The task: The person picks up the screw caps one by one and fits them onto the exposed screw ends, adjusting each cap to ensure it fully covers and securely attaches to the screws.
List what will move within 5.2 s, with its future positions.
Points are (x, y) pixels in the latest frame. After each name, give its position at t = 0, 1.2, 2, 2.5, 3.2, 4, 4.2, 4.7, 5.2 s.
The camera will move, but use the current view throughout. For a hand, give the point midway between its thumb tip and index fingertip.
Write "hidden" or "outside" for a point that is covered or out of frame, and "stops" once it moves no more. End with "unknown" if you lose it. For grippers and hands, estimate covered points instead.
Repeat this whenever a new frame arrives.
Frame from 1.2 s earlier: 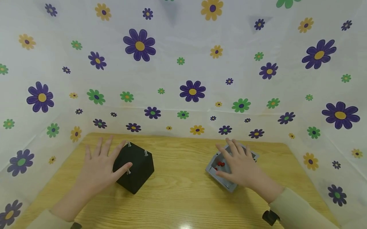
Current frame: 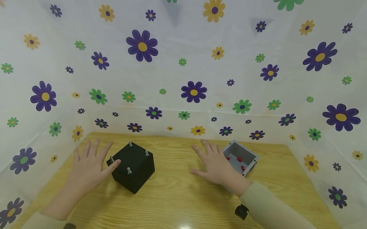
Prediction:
black box with four screws: (133, 167) (133, 167) (133, 167) (133, 167) (133, 167) (138, 166) (140, 167) (143, 166) (146, 164)
left hand: (116, 148) (114, 156) (115, 158) (115, 158) (116, 157) (120, 152) (121, 152) (125, 150) (129, 148)
right hand: (185, 155) (163, 153) (153, 156) (149, 158) (149, 161) (154, 163) (155, 165) (157, 167) (157, 164)

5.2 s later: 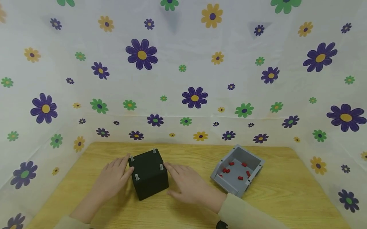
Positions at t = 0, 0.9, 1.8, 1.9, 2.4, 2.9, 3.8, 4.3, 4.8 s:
black box with four screws: (149, 174) (154, 173) (160, 174) (160, 174) (164, 175) (167, 176) stops
left hand: (131, 157) (137, 155) (144, 155) (144, 155) (148, 155) (151, 155) (151, 156) (156, 152) (166, 151)
right hand: (161, 173) (165, 172) (171, 176) (172, 176) (175, 179) (178, 181) (182, 180) (191, 178) (200, 175)

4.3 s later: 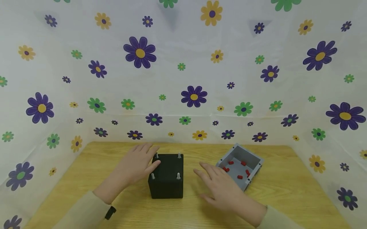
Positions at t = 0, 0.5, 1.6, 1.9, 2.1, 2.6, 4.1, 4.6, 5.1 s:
left hand: (155, 152) (165, 151) (184, 153) (188, 154) (190, 155) (195, 157) (211, 166) stops
right hand: (190, 178) (199, 175) (216, 170) (220, 168) (223, 168) (229, 168) (249, 172) (248, 174) (246, 173)

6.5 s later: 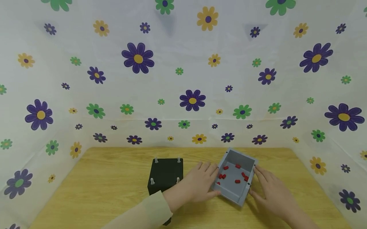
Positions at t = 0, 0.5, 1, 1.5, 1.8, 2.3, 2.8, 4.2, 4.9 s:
grey plastic bin of red caps: (235, 176) (233, 177) (232, 178) (230, 179) (227, 179) (225, 180) (223, 180) (219, 181) (219, 181)
left hand: (212, 176) (211, 179) (210, 180) (208, 184) (206, 186) (204, 189) (203, 191) (199, 193) (199, 193)
right hand: (241, 175) (240, 174) (238, 174) (236, 173) (234, 173) (231, 172) (229, 172) (224, 172) unknown

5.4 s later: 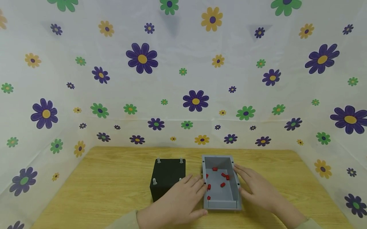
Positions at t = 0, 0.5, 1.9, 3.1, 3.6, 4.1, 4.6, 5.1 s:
left hand: (201, 192) (198, 183) (177, 163) (152, 155) (153, 159) stops

